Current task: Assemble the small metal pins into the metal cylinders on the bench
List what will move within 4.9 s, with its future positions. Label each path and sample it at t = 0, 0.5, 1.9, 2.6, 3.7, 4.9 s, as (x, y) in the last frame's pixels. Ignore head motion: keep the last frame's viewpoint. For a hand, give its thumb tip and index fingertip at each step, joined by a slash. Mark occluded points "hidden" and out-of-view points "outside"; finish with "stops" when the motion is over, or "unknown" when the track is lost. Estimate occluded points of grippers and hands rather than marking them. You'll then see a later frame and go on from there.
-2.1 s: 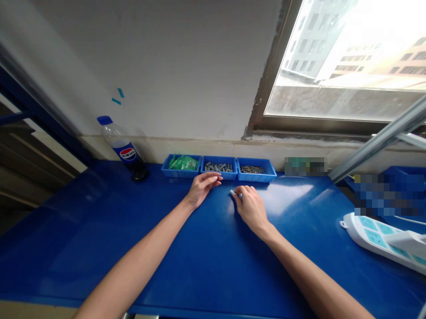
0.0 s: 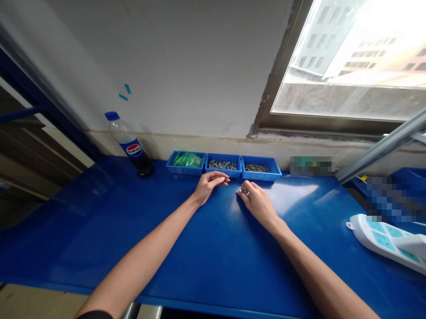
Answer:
left hand: (226, 179)/(228, 177) (232, 185)/(233, 181) (227, 179)/(228, 176) (236, 189)/(235, 186) (223, 176)/(222, 169) (234, 193)/(238, 193)
right hand: (240, 192)/(241, 192) (243, 183)/(242, 182) (242, 188)/(242, 189) (239, 190)/(239, 186) (241, 184)/(239, 186) (241, 191)/(236, 188)

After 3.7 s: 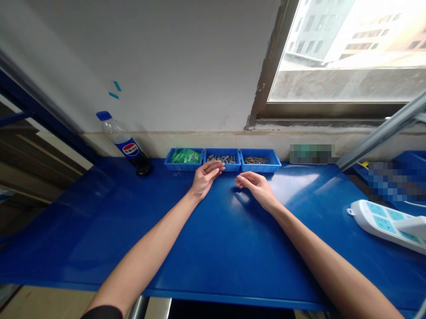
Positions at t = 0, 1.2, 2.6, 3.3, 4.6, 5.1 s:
blue plastic bin: (222, 159) (222, 159) (224, 167) (225, 168) (222, 166) (221, 166)
pile of metal cylinders: (222, 159) (222, 159) (225, 165) (225, 168) (224, 174) (224, 175)
left hand: (221, 171)/(220, 163) (233, 186)/(238, 186) (213, 175)/(217, 179) (236, 192)/(238, 191) (236, 185)/(236, 169) (236, 185)/(238, 172)

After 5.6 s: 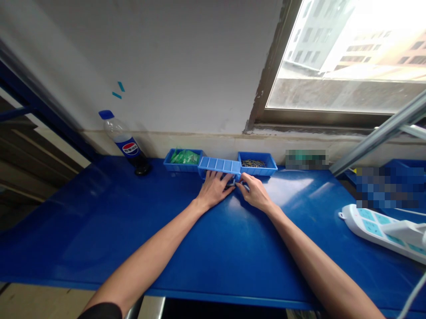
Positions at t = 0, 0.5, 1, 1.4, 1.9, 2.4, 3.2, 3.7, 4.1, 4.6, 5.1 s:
blue plastic bin: (220, 167) (220, 167) (222, 158) (213, 159) (221, 160) stops
blue plastic bin: (257, 163) (257, 163) (257, 163) (257, 163) (257, 163) (260, 167) (212, 166) (194, 165) (199, 168) (208, 171) (220, 173)
pile of metal cylinders: (223, 181) (225, 186) (228, 189) (223, 188) (226, 189) (228, 185) (212, 195) stops
pile of thin metal pins: (254, 163) (254, 163) (254, 163) (255, 164) (256, 166) (257, 167) (210, 166) (198, 164) (205, 171) (215, 177) (225, 186)
left hand: (234, 188)/(233, 176) (236, 192)/(232, 176) (226, 183)/(222, 177) (218, 191)/(214, 176) (231, 196)/(228, 179) (236, 195)/(237, 183) (211, 174)/(214, 165) (195, 169)/(198, 162) (204, 174)/(203, 172) (215, 180)/(208, 168) (228, 183)/(217, 161)
right hand: (239, 184)/(239, 185) (239, 184)/(239, 185) (240, 177)/(242, 177) (235, 164)/(238, 160) (246, 168)/(244, 164) (257, 174)/(264, 174) (235, 181)/(237, 174) (225, 194)/(222, 192) (227, 193)/(226, 184) (229, 190)/(230, 185) (239, 178)/(234, 177)

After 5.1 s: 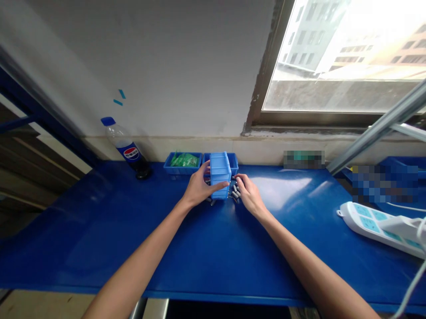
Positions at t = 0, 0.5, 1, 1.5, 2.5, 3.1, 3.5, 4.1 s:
blue plastic bin: (220, 175) (233, 166) (241, 156) (257, 161) (255, 164) stops
blue plastic bin: (183, 164) (183, 164) (183, 164) (183, 164) (183, 164) (183, 164) (183, 164) (176, 158)
pile of metal cylinders: (232, 192) (232, 192) (232, 192) (232, 192) (233, 189) (213, 193) stops
pile of thin metal pins: (225, 188) (236, 198) (236, 198) (236, 198) (234, 190) (224, 197) stops
bunch of green plastic packets: (184, 160) (184, 160) (184, 160) (184, 160) (184, 160) (184, 160) (184, 160) (176, 152)
left hand: (228, 184)/(216, 163) (239, 181)/(223, 153) (248, 171)/(228, 140) (239, 193)/(234, 175) (239, 204)/(241, 183) (223, 187)/(223, 173) (186, 179)/(188, 180) (185, 177)/(183, 178)
right hand: (239, 179)/(234, 178) (242, 175)/(239, 171) (236, 181)/(234, 178) (263, 172)/(260, 169) (254, 178)/(254, 167) (249, 176)/(245, 169) (203, 171)/(200, 168) (187, 164)/(188, 163)

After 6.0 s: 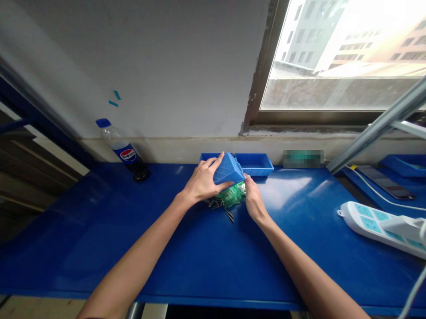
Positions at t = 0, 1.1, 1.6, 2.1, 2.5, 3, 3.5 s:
blue plastic bin: (228, 169) (185, 173) (179, 171) (170, 162) (178, 164) stops
bunch of green plastic packets: (231, 194) (224, 200) stops
left hand: (232, 183)/(225, 153) (180, 167)/(177, 158) (166, 168)/(168, 159) (157, 166)/(140, 156) (179, 174)/(184, 169) (193, 178)/(197, 171) (208, 186)/(213, 177)
right hand: (248, 179)/(239, 172) (233, 187)/(231, 174) (231, 186)/(227, 176) (183, 174)/(183, 172) (191, 173)/(189, 170) (233, 174)/(228, 166) (240, 181)/(238, 170)

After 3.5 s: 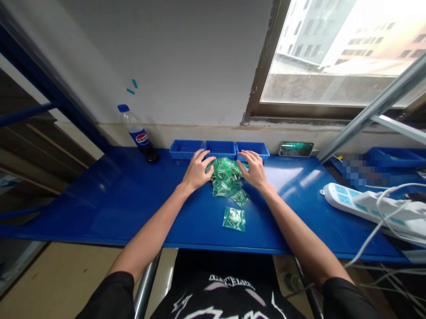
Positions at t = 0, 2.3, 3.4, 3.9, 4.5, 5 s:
bunch of green plastic packets: (226, 178) (226, 178) (223, 171) (219, 168) (220, 173) (219, 175)
single green plastic packet: (234, 219) (234, 219) (232, 184) hidden hidden hidden
left hand: (212, 166)/(216, 159) (184, 260)/(190, 260) (211, 184)/(212, 181) (207, 180)/(208, 182) (217, 189)/(217, 181) (214, 173)/(215, 165)
right hand: (239, 162)/(238, 153) (210, 283)/(197, 277) (230, 192)/(224, 185) (221, 181)/(217, 174) (232, 170)/(230, 166) (224, 162)/(228, 164)

